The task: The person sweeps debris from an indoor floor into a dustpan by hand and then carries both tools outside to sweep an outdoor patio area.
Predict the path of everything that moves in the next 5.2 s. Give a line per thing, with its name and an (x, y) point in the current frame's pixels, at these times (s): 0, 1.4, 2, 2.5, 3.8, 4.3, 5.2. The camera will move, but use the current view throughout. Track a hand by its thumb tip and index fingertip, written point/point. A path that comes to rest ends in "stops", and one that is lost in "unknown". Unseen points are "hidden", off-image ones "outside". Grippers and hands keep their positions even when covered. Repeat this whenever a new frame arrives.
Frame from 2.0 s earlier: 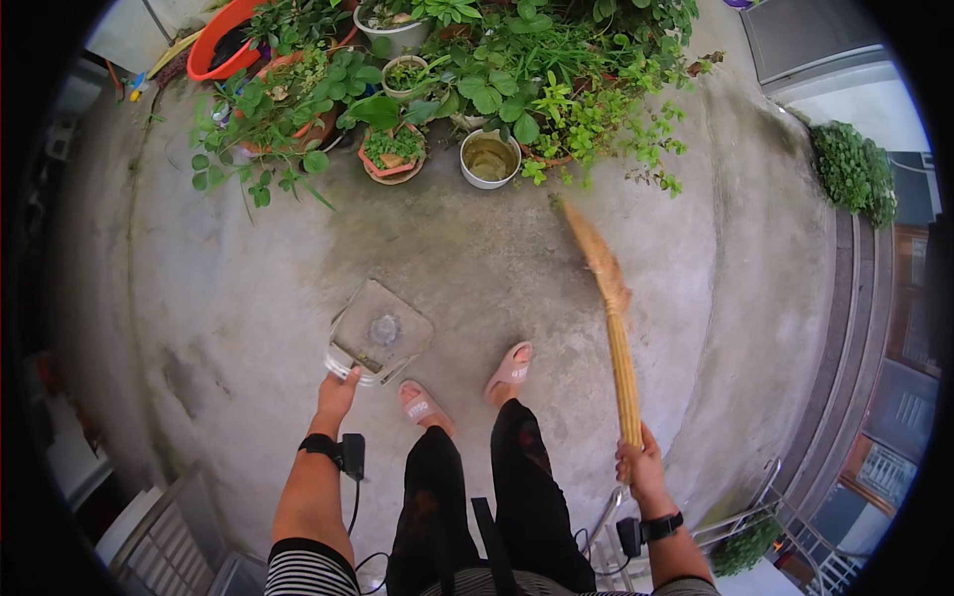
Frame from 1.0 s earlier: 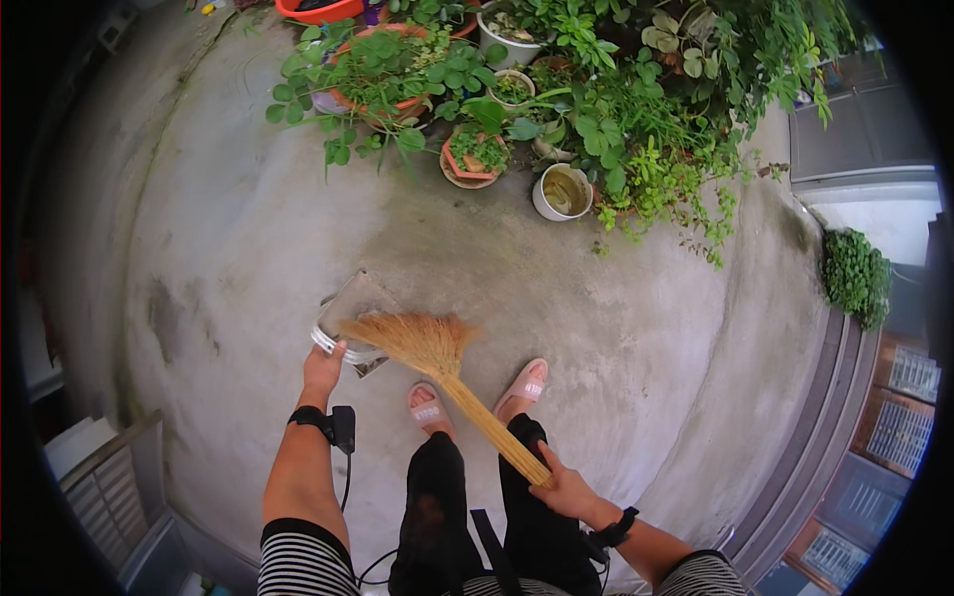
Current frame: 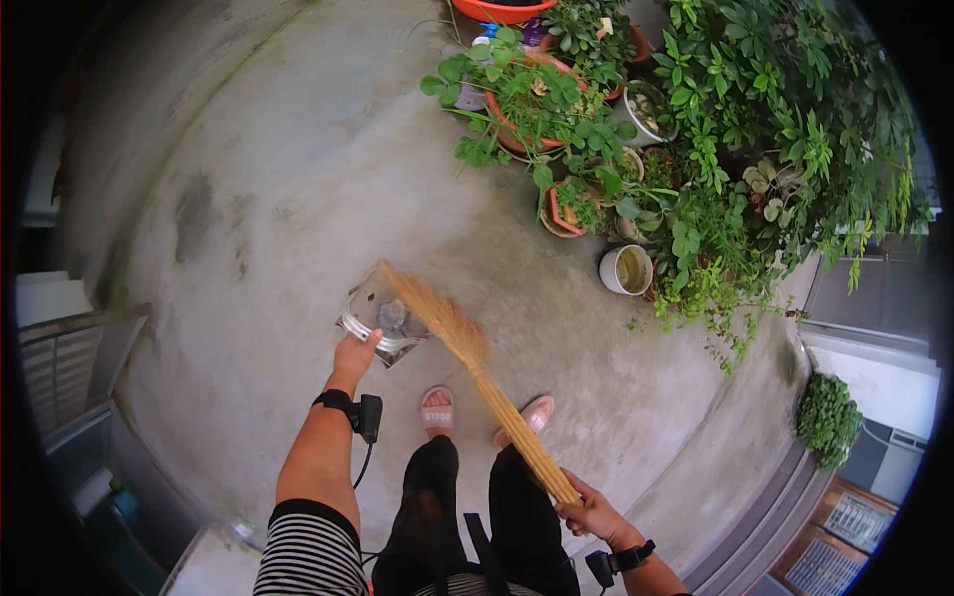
straw broom: (480, 375) (341, 303) (272, 241) (268, 61) outside (299, 20) (237, 11)
beige long-handled dustpan: (383, 317) (324, 401) (282, 452) (215, 294) (225, 99) (237, 84) (219, 129)
left hand: (379, 332)/(366, 330) (331, 441)/(339, 454) (274, 540)/(283, 544) (185, 380)/(199, 390) (197, 118)/(198, 126) (229, 93)/(224, 108) (210, 144)/(210, 162)
right hand: (560, 513)/(563, 472) (450, 368)/(448, 346) (313, 206)/(323, 215) (310, 58)/(323, 60) (302, 1)/(309, 2) (291, 43)/(306, 42) (258, 14)/(268, 7)

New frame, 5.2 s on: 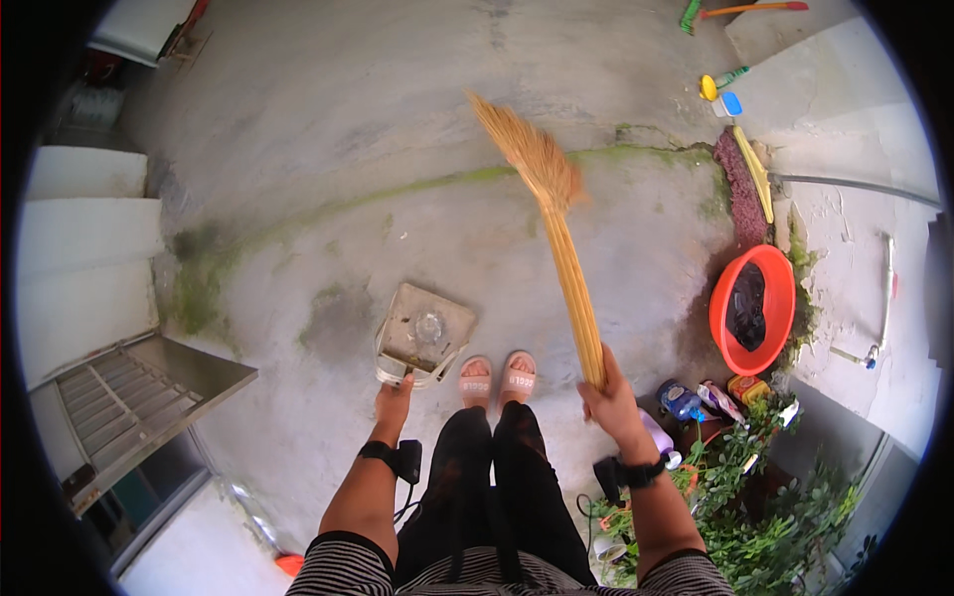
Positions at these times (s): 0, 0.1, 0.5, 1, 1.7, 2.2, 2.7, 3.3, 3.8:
straw broom: (558, 223) (519, 192) (445, 336) (474, 308) (406, 302) (377, 313) (454, 303) (404, 415) (564, 328)
beige long-handled dustpan: (423, 334) (413, 352) (399, 376) (395, 381) (388, 428) (392, 440) (387, 421) (384, 417) (371, 414)
left hand: (410, 380)/(399, 378) (400, 392)/(395, 394) (393, 398)/(392, 409) (389, 419)/(388, 428) (380, 472)/(390, 476) (389, 486)/(401, 492) (398, 458)/(398, 465) (405, 451)/(398, 457) (368, 457)/(371, 460)
right hand: (584, 387)/(601, 344) (551, 339)/(570, 296) (518, 442)/(512, 400) (563, 431)/(569, 383) (524, 395)/(516, 341) (481, 361)/(451, 325) (539, 411)/(543, 371) (503, 500)/(496, 468) (623, 457)/(629, 458)

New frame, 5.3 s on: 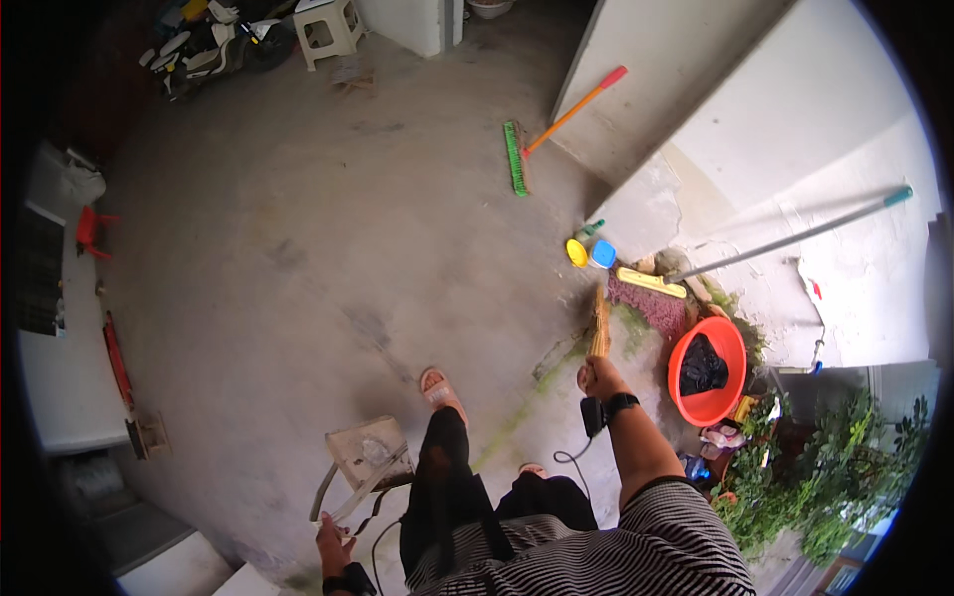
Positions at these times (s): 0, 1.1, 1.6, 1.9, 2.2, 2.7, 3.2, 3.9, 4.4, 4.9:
straw broom: (601, 325) (445, 166) (373, 108) (396, 86) (354, 120) (342, 153) (272, 158) (330, 166) (346, 118) (377, 172)
beige long-handled dustpan: (370, 457) (302, 374) (292, 260) (294, 254) (296, 265) (298, 286) (299, 296) (298, 295) (295, 286) (305, 307)
left hand: (321, 515)/(335, 529) (263, 424)/(270, 436) (257, 305)/(257, 318) (270, 303)/(268, 317) (272, 304)/(269, 320) (290, 322)/(289, 345) (300, 326)/(302, 352) (292, 323)/(297, 338) (272, 330)/(279, 343) (297, 344)/(307, 354)
right hand: (586, 358)/(589, 363) (404, 203)/(409, 204) (378, 151)/(397, 144) (395, 107)/(400, 107) (358, 159)/(371, 148) (392, 155)/(397, 142) (287, 182)/(296, 172) (379, 133)/(373, 128) (370, 128)/(378, 131) (423, 171)/(429, 165)

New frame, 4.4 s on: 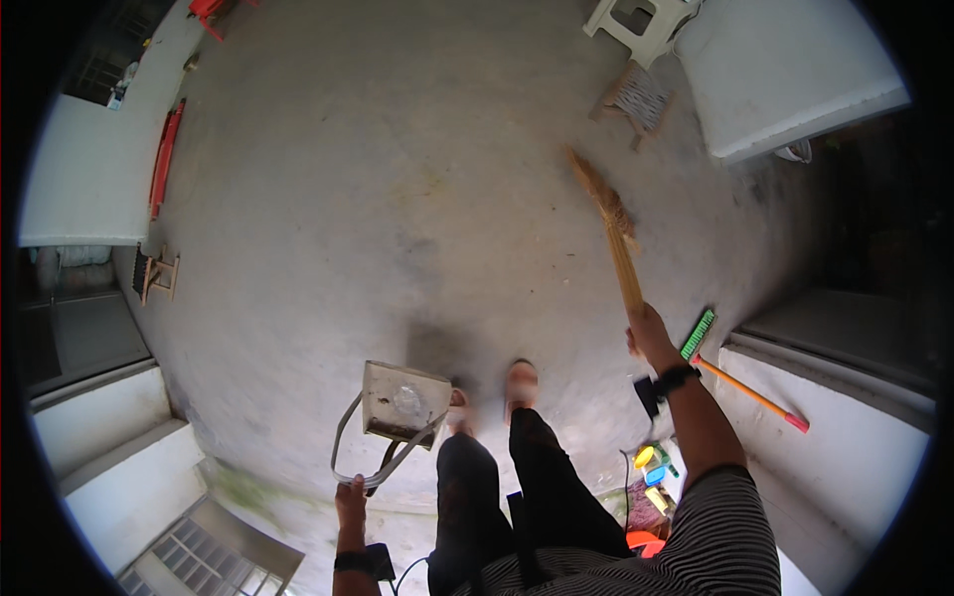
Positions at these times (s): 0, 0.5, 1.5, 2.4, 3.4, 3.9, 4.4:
straw broom: (616, 235) (584, 338) (357, 239) (637, 409) (578, 464) (504, 456) (458, 477)
beige long-handled dustpan: (402, 407) (399, 406) (407, 429) (400, 420) (404, 417) (399, 418) (379, 420)
left hand: (359, 476)/(360, 483) (374, 462)/(379, 471) (402, 483)/(406, 491) (387, 476)/(370, 471) (388, 457)/(376, 437) (389, 460)/(380, 443) (370, 462)/(361, 442)
right hand: (630, 309)/(632, 315) (622, 427)/(632, 407) (413, 271)/(411, 253) (655, 518)/(665, 499) (567, 576)/(593, 556) (464, 554)/(472, 551) outside/(486, 589)

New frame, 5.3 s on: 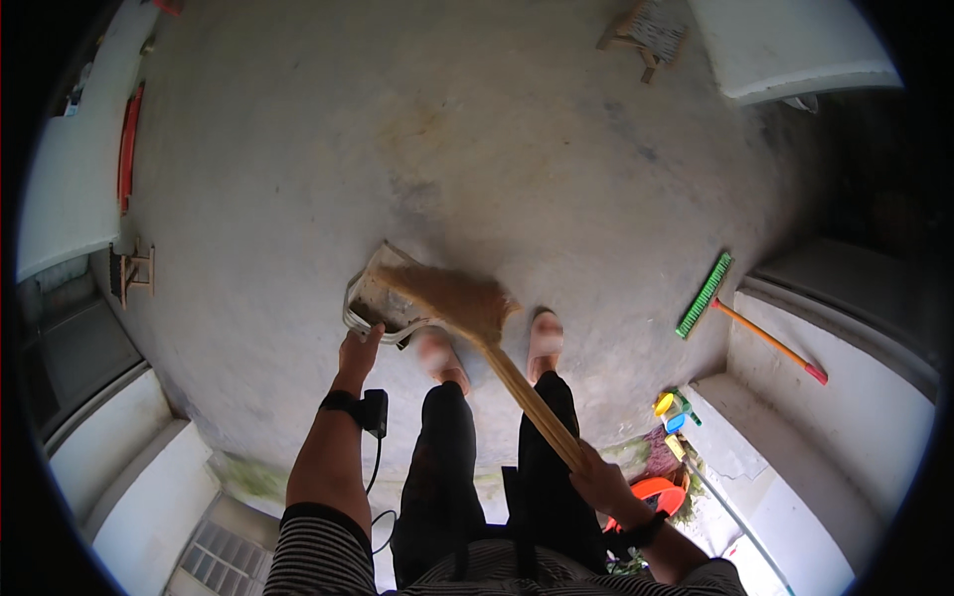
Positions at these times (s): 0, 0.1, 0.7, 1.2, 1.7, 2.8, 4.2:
straw broom: (493, 352) (520, 348) (700, 367) (608, 360) (677, 450) (242, 526) (348, 586)
beige long-handled dustpan: (391, 298) (397, 296) (509, 305) (534, 304) (592, 347) (560, 549) outside
left hand: (383, 328)/(366, 334) (385, 328)/(368, 332) (483, 351)/(466, 329) (505, 345)/(496, 322) (542, 352)/(520, 350) (603, 560)/(627, 547) outside
right hand: (578, 474)/(588, 436) (586, 490)/(596, 456) (669, 422)/(668, 428) (588, 480)/(582, 463) (611, 546)/(602, 545) (235, 516)/(232, 508) (341, 592)/(340, 591)

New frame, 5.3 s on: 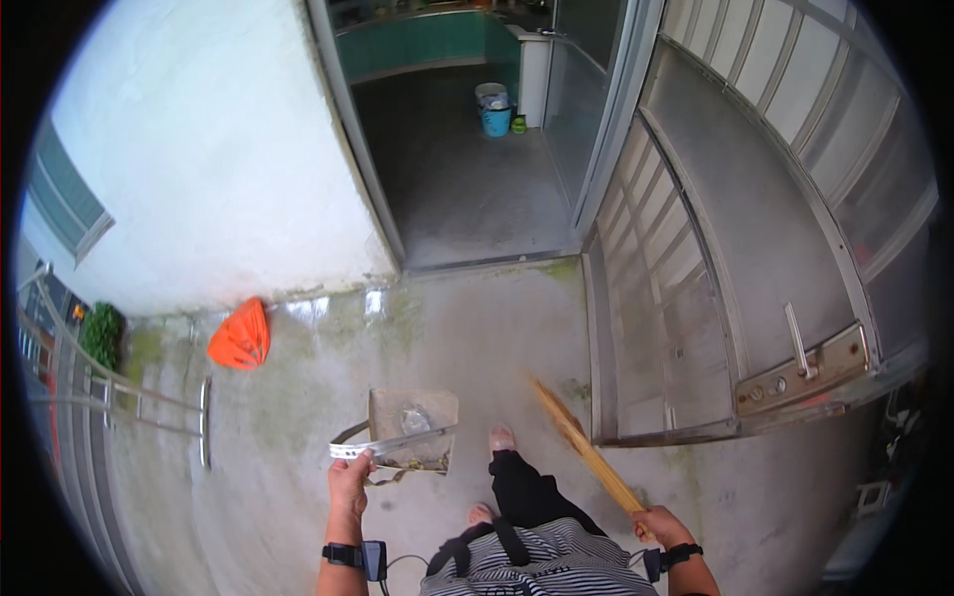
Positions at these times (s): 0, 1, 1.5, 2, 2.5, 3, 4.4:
straw broom: (587, 451) (552, 253) (546, 190) (554, 164) (557, 149) (531, 159) (523, 126)
beige long-handled dustpan: (410, 432) (431, 132) (452, 92) (476, 42) (482, 51) (489, 76) (497, 80)
left hand: (368, 454)/(364, 451) (408, 119)/(403, 129) (446, 88)/(435, 90) (478, 49)/(475, 51) (498, 80)/(494, 81) (483, 105)/(482, 108) (483, 104)/(482, 106)
right hand: (632, 517)/(633, 523) (576, 298)/(574, 300) (565, 216)/(567, 218) (564, 177)/(566, 179) (551, 148)/(547, 146) (512, 137)/(507, 143) (500, 110)/(495, 112)

